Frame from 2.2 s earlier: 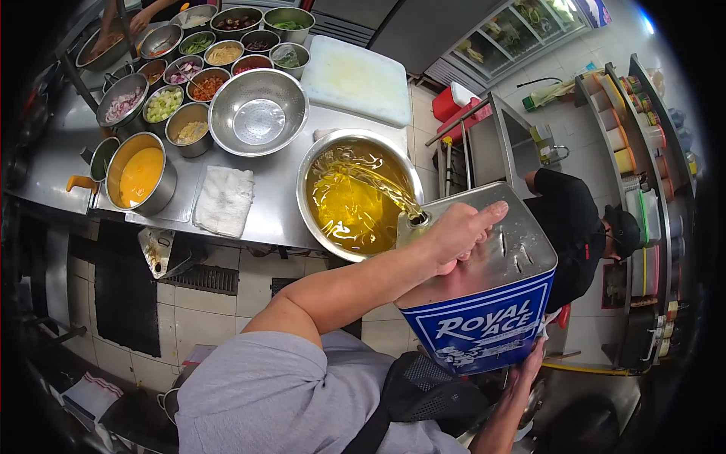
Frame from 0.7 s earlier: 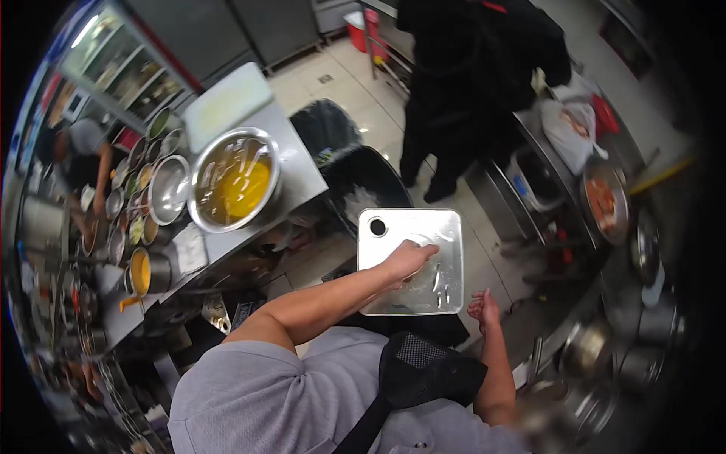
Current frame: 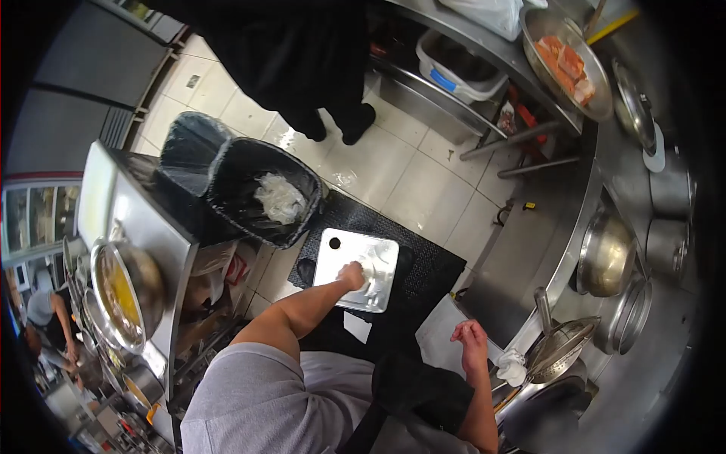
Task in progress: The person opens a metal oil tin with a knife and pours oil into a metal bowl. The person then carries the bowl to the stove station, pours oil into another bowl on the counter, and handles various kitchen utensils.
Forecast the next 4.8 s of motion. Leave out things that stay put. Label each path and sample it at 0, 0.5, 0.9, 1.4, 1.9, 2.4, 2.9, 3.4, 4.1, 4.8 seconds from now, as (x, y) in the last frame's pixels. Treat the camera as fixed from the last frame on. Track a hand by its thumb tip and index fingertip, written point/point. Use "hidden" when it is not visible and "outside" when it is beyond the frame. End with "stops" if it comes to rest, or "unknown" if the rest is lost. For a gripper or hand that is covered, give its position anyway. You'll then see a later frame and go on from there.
blue Royal Ace oil tin: (356, 270) (340, 256) (342, 247) stops
large steel bowl of oil: (123, 295) (123, 295) (123, 295) (123, 295) (123, 295) (122, 295) (105, 307) (105, 404) outside outside
left hand: (360, 272)/(359, 268) (343, 256)/(345, 252) (331, 270)/(337, 252) (214, 376)/(209, 369) (149, 381)/(145, 372) (125, 344)/(122, 339) (118, 356)/(115, 346) (134, 450)/(129, 445) outside outside
right hand: (465, 322)/(458, 326) (439, 321)/(438, 324) (443, 285)/(442, 286) (265, 239)/(256, 234) (120, 284)/(117, 269) (114, 263)/(111, 262) (83, 275)/(81, 273) (71, 369)/(72, 370) outside outside

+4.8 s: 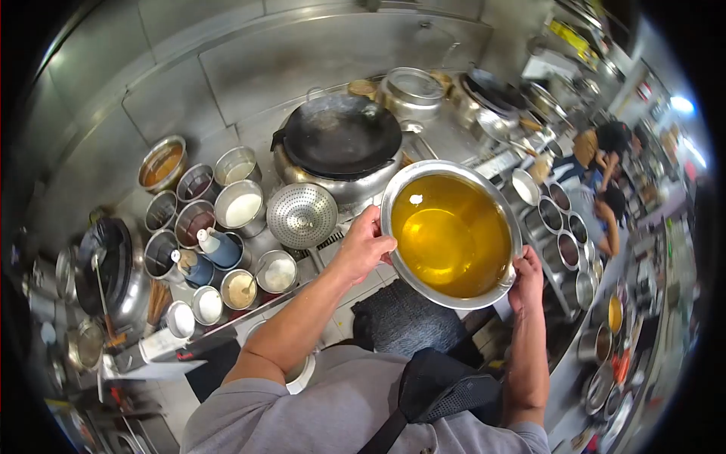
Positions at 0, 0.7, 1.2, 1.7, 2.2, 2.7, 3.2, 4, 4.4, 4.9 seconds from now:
large steel bowl of oil: (450, 235) (358, 101) (250, 90) (221, 120) (218, 134) stops
long steel ladle: hidden hidden hidden hidden hidden (385, 92) (438, 145) (489, 69) (458, 56) (444, 162)
left hand: (396, 236)/(395, 219) (315, 114)/(307, 109) (215, 104)/(213, 101) (194, 136)/(192, 133) (194, 152)/(194, 151) (194, 131)/(191, 135) (268, 199)/(259, 202) (307, 260)/(291, 262) (317, 260)/(299, 263) (342, 370)/(327, 376)
right hand: (515, 254)/(519, 255) (406, 84)/(406, 82) (289, 75)/(294, 72) (248, 104)/(252, 101) (242, 118)/(245, 117) (327, 74)/(322, 74) (456, 177)/(460, 176) (472, 90)/(475, 88) (458, 105)/(460, 97) (462, 199)/(464, 188)

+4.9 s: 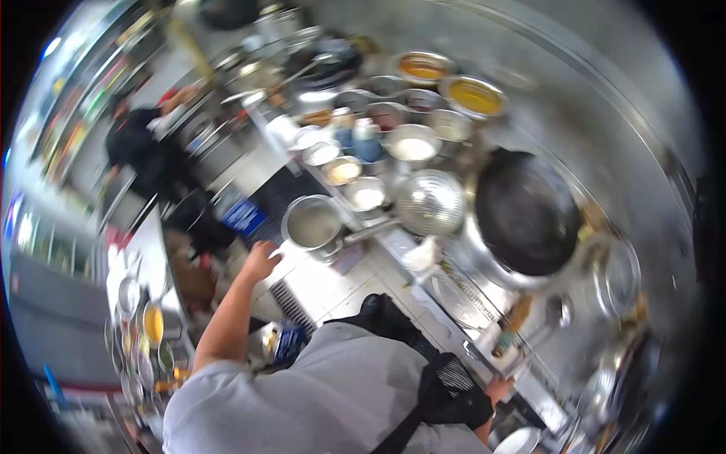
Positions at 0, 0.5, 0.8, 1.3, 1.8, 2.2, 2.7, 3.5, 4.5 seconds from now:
steel ladle with wooden handle: (293, 77) (293, 77) (293, 77) (293, 77) (293, 77) (293, 77) (293, 77) (307, 68) (292, 105)
left hand: (281, 255)/(277, 246) (237, 296)/(235, 296) (216, 298)/(216, 298) (197, 276)/(197, 277) (183, 250)/(184, 253) (179, 191)/(180, 194) (209, 128)/(210, 130) (253, 79)/(256, 78) (240, 60)/(239, 62)
right hand: (498, 372)/(512, 372) (514, 302)/(523, 290) (379, 222)/(381, 207) (300, 184)/(300, 176) (261, 118)/(263, 108) (264, 87)/(272, 77) (286, 79)/(295, 78) (270, 100)/(279, 97) (265, 123)/(270, 125)

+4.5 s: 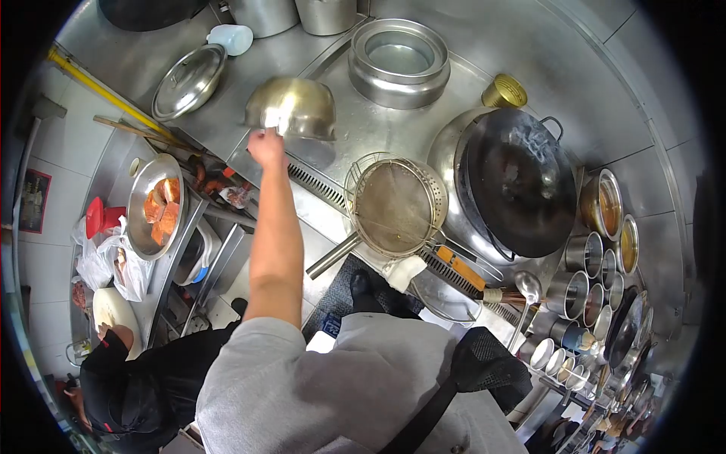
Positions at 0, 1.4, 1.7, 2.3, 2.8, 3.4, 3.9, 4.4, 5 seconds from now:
blue Royal Ace oil tin: (322, 339) (322, 339) (322, 339) (333, 352) (331, 347) (294, 318) (266, 286) (253, 253) (298, 263)
steel ladle with wooden handle: (523, 314) (524, 298) (526, 295) (518, 314) (510, 326) (511, 333) stops
steel mixing bowl with tarnished outside: (290, 111) (314, 124) stops
left hand: (274, 125)/(272, 131) (278, 328)/(273, 324) (321, 381)/(321, 379) (333, 353)/(325, 353) (333, 348)/(331, 345) (292, 319)/(294, 327) (259, 285)/(259, 298) (213, 279)/(218, 294) (240, 242)/(243, 250)
right hand: (476, 342)/(476, 336) (449, 322)/(446, 320) (449, 336)/(446, 334) (496, 390)/(496, 390) (474, 385)/(473, 383) (319, 325)/(316, 309) (330, 315)/(333, 313) (314, 292)/(305, 295) (324, 343)/(317, 340)

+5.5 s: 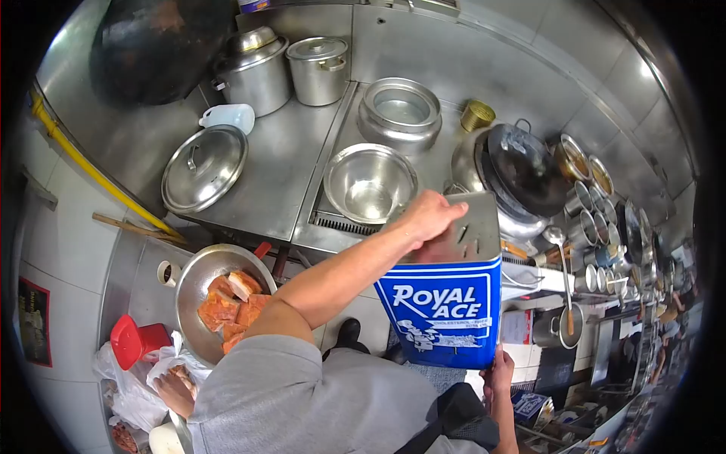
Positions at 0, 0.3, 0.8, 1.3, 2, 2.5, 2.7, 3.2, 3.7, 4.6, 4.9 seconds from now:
blue Royal Ace oil tin: (440, 284) (432, 272) (421, 267) (416, 261) (420, 251) (420, 247) (421, 246) stops
left hand: (464, 204)/(450, 220) (445, 190)/(428, 206) (423, 181)/(409, 198) (414, 173)/(402, 194) (414, 162)/(404, 185) (413, 156)/(403, 182) (412, 155)/(403, 181) (410, 158)/(401, 182) (411, 157)/(402, 179) (404, 154)/(399, 177) (401, 153)/(397, 176)
right hand: (500, 342)/(491, 348) (499, 337)/(498, 338) (511, 325)/(506, 330) (517, 316)/(509, 323) (532, 300)/(523, 307) (531, 294)/(524, 301) (532, 291)/(525, 297) (533, 281)/(529, 288) (532, 279)/(527, 285) (530, 272)/(529, 278) (528, 271)/(529, 276)

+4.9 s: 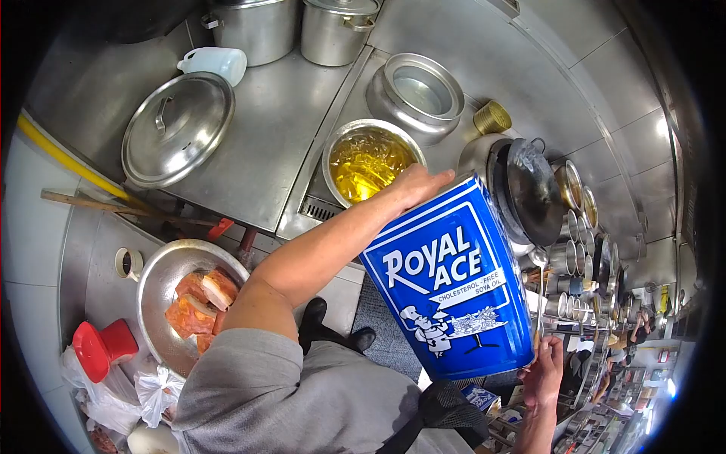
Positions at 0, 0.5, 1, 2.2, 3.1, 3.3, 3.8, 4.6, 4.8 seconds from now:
blue Royal Ace oil tin: (449, 280) (448, 279) (447, 278) (468, 278) (461, 352) (458, 378) (387, 360) (466, 376) (472, 383)
left hand: (447, 171)/(431, 192) (449, 168)/(426, 188) (450, 166)/(425, 187) (550, 203)/(503, 214) (516, 355)/(497, 358) (462, 362)/(454, 370) (398, 348)/(392, 353) (466, 378)/(463, 377) (475, 386)/(468, 384)
right hand: (549, 336)/(545, 338) (546, 337)/(547, 335) (546, 337)/(546, 338) (489, 343)/(490, 341) (460, 348)/(462, 344) (443, 362)/(444, 351) (484, 421)/(485, 416) outside outside

